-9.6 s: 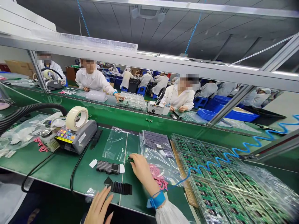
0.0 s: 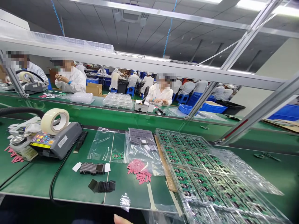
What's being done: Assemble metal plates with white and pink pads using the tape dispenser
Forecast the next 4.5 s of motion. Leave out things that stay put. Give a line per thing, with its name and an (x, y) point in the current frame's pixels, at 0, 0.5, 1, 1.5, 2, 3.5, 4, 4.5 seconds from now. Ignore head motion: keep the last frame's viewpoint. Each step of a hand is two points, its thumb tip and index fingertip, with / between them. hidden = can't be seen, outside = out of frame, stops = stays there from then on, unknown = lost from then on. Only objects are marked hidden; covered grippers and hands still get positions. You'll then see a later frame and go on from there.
small dark reflective plate: hidden outside outside outside (109, 213) hidden hidden hidden

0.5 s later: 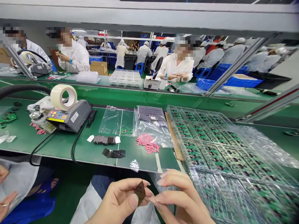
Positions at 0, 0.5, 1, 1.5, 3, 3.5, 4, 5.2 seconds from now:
small dark reflective plate: (140, 192) (143, 193) (144, 203) (123, 173) hidden hidden hidden (120, 109)
left hand: (137, 196)/(146, 184) (141, 202)/(150, 184) (142, 211)/(151, 191) (124, 173)/(128, 167) unknown
right hand: (153, 191)/(155, 197) (149, 186)/(149, 189) (149, 190)/(148, 194) (147, 179)/(147, 184) unknown

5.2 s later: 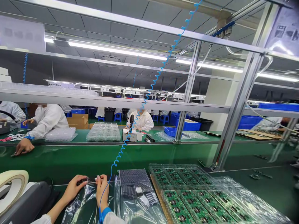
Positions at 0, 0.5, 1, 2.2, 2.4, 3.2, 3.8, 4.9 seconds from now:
left hand: (87, 180)/(87, 178) outside unknown
right hand: (98, 175)/(98, 177) (101, 172)/(100, 173) (53, 194)/(52, 194) unknown

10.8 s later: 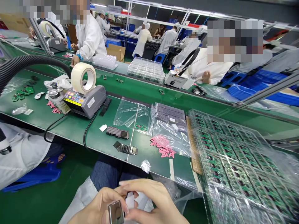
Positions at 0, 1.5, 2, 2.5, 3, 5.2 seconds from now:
small dark reflective plate: (116, 213) outside (26, 162) (19, 169) (10, 179) (93, 199)
white notched pad: (130, 200) (31, 156) (33, 152) (22, 156) (11, 164) (88, 199)
left hand: outside/(123, 209) outside (19, 160)/(26, 155) (13, 170)/(18, 164) outside/(12, 172) (107, 214)/(97, 184)
right hand: (122, 218)/(124, 190) (38, 150)/(35, 154) (37, 148)/(33, 152) (27, 151)/(24, 155) (17, 158)/(12, 165) (108, 213)/(100, 202)

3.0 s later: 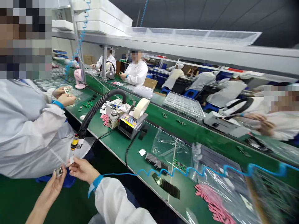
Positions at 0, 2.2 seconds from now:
small dark reflective plate: (59, 172) outside
white notched pad: (71, 160) outside
left hand: (55, 173)/(61, 165) outside/(184, 223)
right hand: (74, 156)/(69, 161) outside

